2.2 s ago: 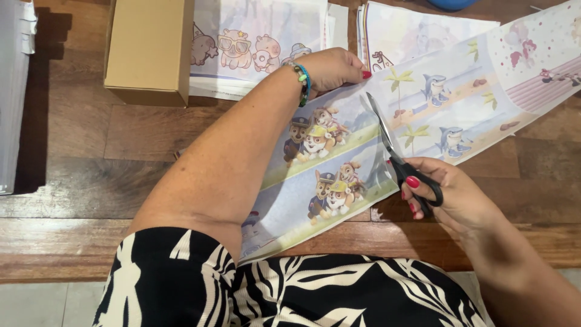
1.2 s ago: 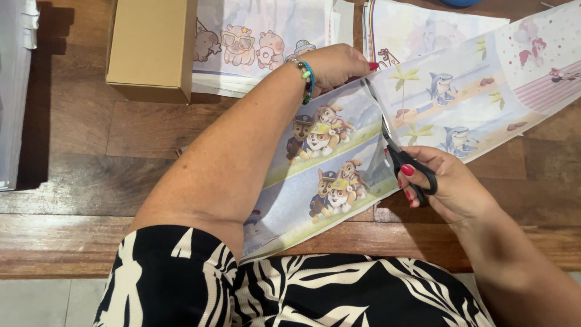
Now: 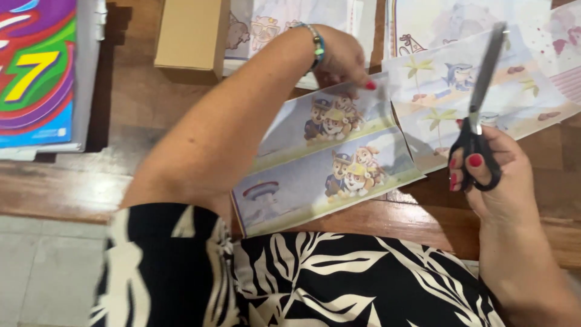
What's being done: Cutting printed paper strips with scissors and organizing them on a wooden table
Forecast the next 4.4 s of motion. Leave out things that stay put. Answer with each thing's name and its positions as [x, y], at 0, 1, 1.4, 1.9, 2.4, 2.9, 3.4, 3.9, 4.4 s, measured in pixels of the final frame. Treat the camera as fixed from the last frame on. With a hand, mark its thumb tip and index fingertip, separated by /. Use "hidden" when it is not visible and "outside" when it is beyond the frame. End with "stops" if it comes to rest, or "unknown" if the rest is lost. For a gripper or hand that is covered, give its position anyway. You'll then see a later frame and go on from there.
black-handled scissors: [472, 125] [445, 171] [452, 249] [430, 265] [422, 243] [422, 236] [421, 235] [404, 231] [403, 229]
Paw Patrol paper strip: [309, 127] [286, 141] [292, 168] [284, 159] [290, 152] [290, 152] [288, 152] [293, 154] [305, 160]
Paw Patrol paper strip: [325, 182] [343, 122] [347, 144] [339, 133] [335, 124] [334, 122] [331, 123] [331, 125] [334, 130]
left hand: [376, 89]/[356, 94] [267, 140]/[233, 111] [298, 228]/[318, 215] [325, 229]/[342, 214] [326, 232]/[339, 218] [327, 233]/[337, 218] [328, 232]/[337, 217] [326, 234]/[341, 219] [325, 236]/[341, 219]
right hand: [473, 159]/[466, 128] [451, 201]/[441, 175] [474, 277]/[453, 251] [465, 301]/[439, 279] [447, 272]/[430, 249] [441, 265]/[430, 243] [440, 266]/[429, 245] [428, 265]/[413, 239] [421, 257]/[410, 238]

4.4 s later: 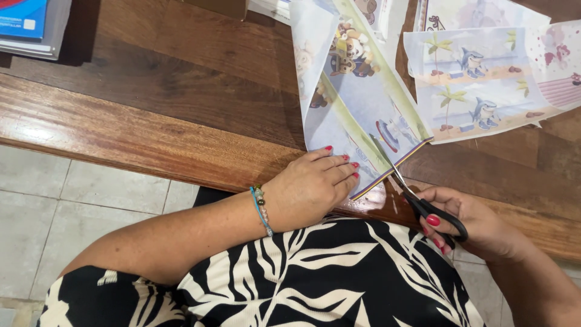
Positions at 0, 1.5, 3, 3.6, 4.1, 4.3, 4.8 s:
black-handled scissors: [409, 195] [405, 187] [406, 181] [404, 184] stops
Paw Patrol paper strip: [329, 114] [332, 119] [325, 122] [324, 124] stops
Paw Patrol paper strip: [368, 84] [368, 88] [370, 96] [370, 96] [370, 97] [370, 98] [369, 104]
left hand: [339, 194]/[357, 179] [342, 198]/[359, 184] [328, 173]/[348, 167] [332, 174]/[346, 167] [331, 174]/[346, 168] [332, 175]/[345, 171] [330, 179]/[347, 174]
right hand: [428, 220]/[413, 206] [426, 210]/[405, 193] [431, 200]/[406, 184] [418, 202]/[399, 182] [416, 204]/[398, 187] [414, 203]/[397, 189] [425, 200]/[402, 184]

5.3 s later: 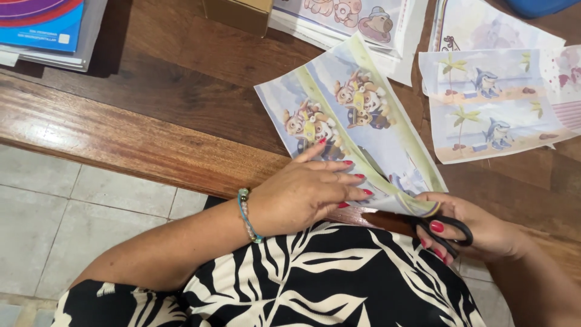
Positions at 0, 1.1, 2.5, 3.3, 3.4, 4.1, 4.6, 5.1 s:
black-handled scissors: [418, 213] [431, 226] [367, 159] [363, 153] [360, 147] [354, 143] [371, 168] [385, 177]
Paw Patrol paper strip: [331, 150] [336, 160] [346, 172] [352, 171] [353, 173] [355, 175] [353, 184] [351, 186]
left hand: [345, 205]/[363, 199] [346, 213]/[367, 203] [330, 195]/[355, 184] [332, 198]/[356, 182] [334, 198]/[358, 185] [334, 199]/[358, 185] [318, 195]/[353, 171] [314, 190]/[342, 179]
right hand: [438, 229]/[405, 209] [424, 232]/[408, 205] [412, 220]/[394, 196] [407, 208]/[390, 192] [404, 214]/[390, 191] [401, 207]/[386, 183] [400, 209]/[384, 187] [407, 200]/[384, 182]

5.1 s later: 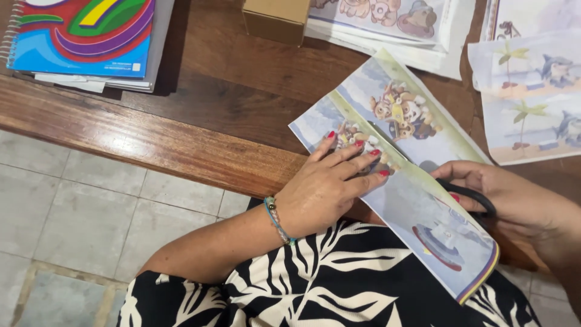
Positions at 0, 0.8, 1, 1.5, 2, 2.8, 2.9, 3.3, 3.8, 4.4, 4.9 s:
black-handled scissors: [431, 177] [399, 146] [399, 147] [395, 140] [392, 136] [413, 146] [413, 146] [419, 149] [409, 143] [515, 163] outside
Paw Patrol paper strip: [392, 186] [402, 189] [401, 190] [413, 197] [415, 197] [411, 196] [411, 196] [411, 196] [412, 196] [406, 205] [396, 201]
Paw Patrol paper strip: [427, 136] [426, 128] [428, 129] [432, 132] [432, 131] [431, 122] [431, 122] [433, 121] [430, 117] [431, 147] [431, 147]
left hand: [354, 191]/[383, 179] [354, 193]/[387, 177] [353, 193]/[387, 178] [364, 193]/[387, 177] [362, 192]/[388, 175] [368, 194]/[390, 176] [368, 194]/[389, 176] [368, 195]/[390, 175] [369, 195]/[391, 176] [357, 191]/[383, 180] [357, 194]/[386, 184]
right hand: [457, 202]/[431, 182] [454, 210]/[430, 185] [453, 210]/[431, 183] [434, 190]/[420, 171] [433, 192]/[420, 173] [419, 180]/[406, 156] [421, 182]/[407, 156] [425, 179]/[413, 156] [417, 172]/[406, 149] [507, 195]/[513, 145] unknown

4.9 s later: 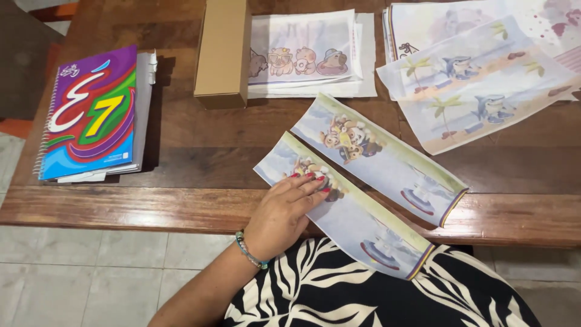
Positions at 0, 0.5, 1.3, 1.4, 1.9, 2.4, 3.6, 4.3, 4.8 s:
black-handled scissors: [532, 153] outside outside outside outside hidden hidden hidden hidden
Paw Patrol paper strip: [341, 207] [347, 212] [378, 162] [377, 160] [374, 160] [373, 159] [357, 141] [354, 128] [367, 126]
Paw Patrol paper strip: [379, 161] [379, 161] [379, 161] [379, 161] [381, 144] hidden hidden hidden hidden
left hand: [309, 209]/[328, 194] [309, 205]/[325, 195] [349, 158]/[367, 152] [347, 159]/[365, 153] [349, 163]/[365, 154] [342, 186]/[350, 156] [335, 143]/[340, 147] [288, 125]/[281, 136] [253, 86]/[207, 39]

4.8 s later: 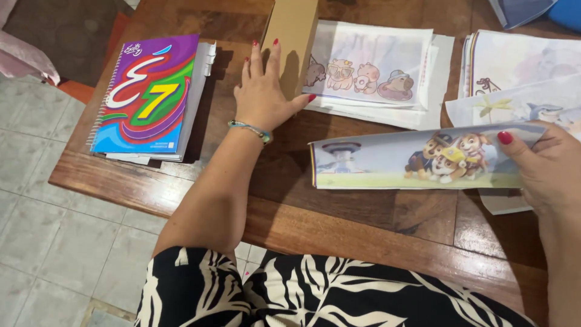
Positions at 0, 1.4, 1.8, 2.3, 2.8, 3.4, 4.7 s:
Paw Patrol paper strip: [422, 161] [440, 136] [441, 137] [449, 131] [367, 55] [369, 66] [374, 69]
brown cardboard box: [290, 41] [290, 41] [290, 41] [290, 41] [289, 39] [281, 33] [318, 42]
left hand: [311, 99]/[275, 43] [305, 97]/[286, 52] [305, 97]/[286, 52] [304, 98]/[285, 53] [303, 96]/[284, 61] [274, 76]/[259, 41] [320, 98]/[314, 49]
right hand: [502, 132]/[511, 126] [525, 124]/[540, 120] [525, 124]/[541, 122] [537, 112]/[548, 114] [430, 43]/[437, 47] [425, 54]/[437, 52] [421, 54]/[439, 60]

